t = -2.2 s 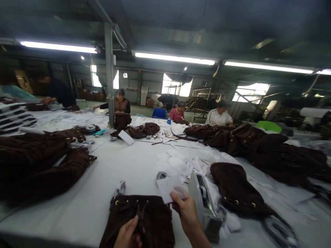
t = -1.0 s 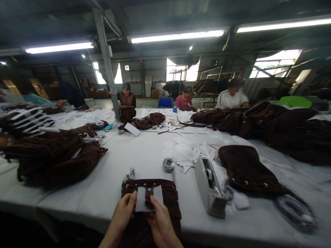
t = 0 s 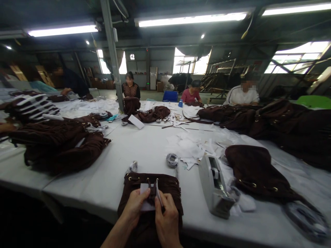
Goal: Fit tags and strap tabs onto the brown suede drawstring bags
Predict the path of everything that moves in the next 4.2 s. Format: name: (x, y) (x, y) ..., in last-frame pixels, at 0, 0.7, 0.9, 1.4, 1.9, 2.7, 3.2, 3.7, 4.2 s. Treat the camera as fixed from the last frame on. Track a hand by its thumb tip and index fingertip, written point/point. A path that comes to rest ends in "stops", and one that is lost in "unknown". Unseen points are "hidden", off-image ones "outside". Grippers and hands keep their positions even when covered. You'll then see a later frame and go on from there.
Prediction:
white paper wrapper: (149, 195) (149, 191) (149, 190) (148, 187) (145, 188) (144, 189) (140, 189) (142, 193) (142, 194)
left hand: (153, 188)/(153, 192) (152, 183)/(152, 185) (153, 183)/(152, 184) (151, 186)/(150, 188) (149, 187)/(150, 187) (146, 186)/(146, 191) (144, 187)/(144, 190) (144, 189)/(144, 192) (143, 190)/(148, 190)
right hand: (157, 198)/(155, 191) (156, 193)/(154, 188) (156, 192)/(153, 187) (150, 197)/(146, 190) (149, 203)/(144, 194) (148, 204)/(142, 193) (147, 209)/(138, 197) (142, 187)/(145, 194) (143, 187)/(148, 193)

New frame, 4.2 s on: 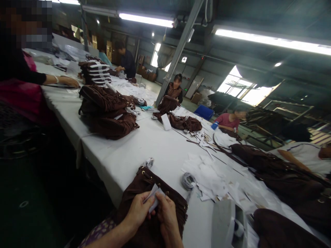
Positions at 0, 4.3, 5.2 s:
brown suede drawstring bag: (154, 208) (150, 207) (151, 215)
white paper wrapper: (154, 197) (151, 208) (155, 206)
left hand: (157, 195)/(159, 196) (155, 210)/(151, 209) (160, 203)/(157, 208)
right hand: (158, 191)/(158, 199) outside (172, 212)/(167, 217)

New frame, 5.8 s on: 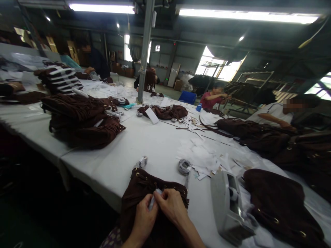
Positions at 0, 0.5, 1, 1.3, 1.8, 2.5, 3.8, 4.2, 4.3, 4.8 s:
white paper wrapper: (155, 198) (156, 203) (153, 201) (154, 202) (156, 202) (159, 205) hidden hidden hidden (152, 208)
strip of clear tape: hidden hidden hidden hidden hidden hidden (243, 218) (259, 242) (260, 247) hidden
right hand: (157, 191)/(161, 201) (157, 193)/(165, 205) (159, 196)/(160, 205) (168, 193)/(164, 200) (160, 193)/(157, 204) (160, 192)/(156, 206) (250, 220)/(242, 225) (267, 245)/(256, 245) outside outside

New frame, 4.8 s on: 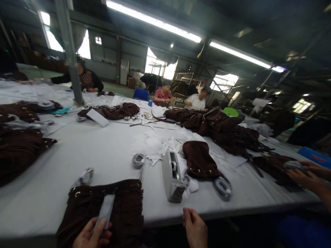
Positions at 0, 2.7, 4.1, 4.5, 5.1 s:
brown suede drawstring bag: (102, 216) (105, 202) (106, 208) (108, 205) (108, 220)
white paper wrapper: (105, 211) (106, 200) stops
left hand: (109, 215)/(106, 214) (106, 202)/(106, 208) (105, 203)/(107, 218) (102, 202)/(107, 213) (71, 231)/(71, 228)
right hand: (185, 204)/(183, 211) (110, 202)/(116, 210) (105, 200)/(105, 216) (106, 199)/(105, 213) (139, 189)/(142, 188)

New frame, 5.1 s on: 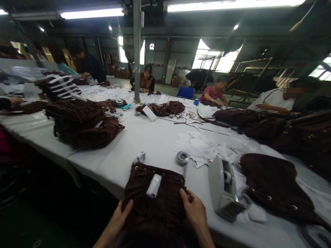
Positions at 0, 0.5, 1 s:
brown suede drawstring bag: (154, 203) (154, 200) (148, 190)
white paper wrapper: (154, 185) (150, 179) (145, 181)
left hand: (131, 197)/(130, 195) (137, 198)/(134, 191) (127, 187)/(125, 183)
right hand: (183, 189)/(184, 190) (174, 188)/(177, 184) (178, 181)/(179, 180)

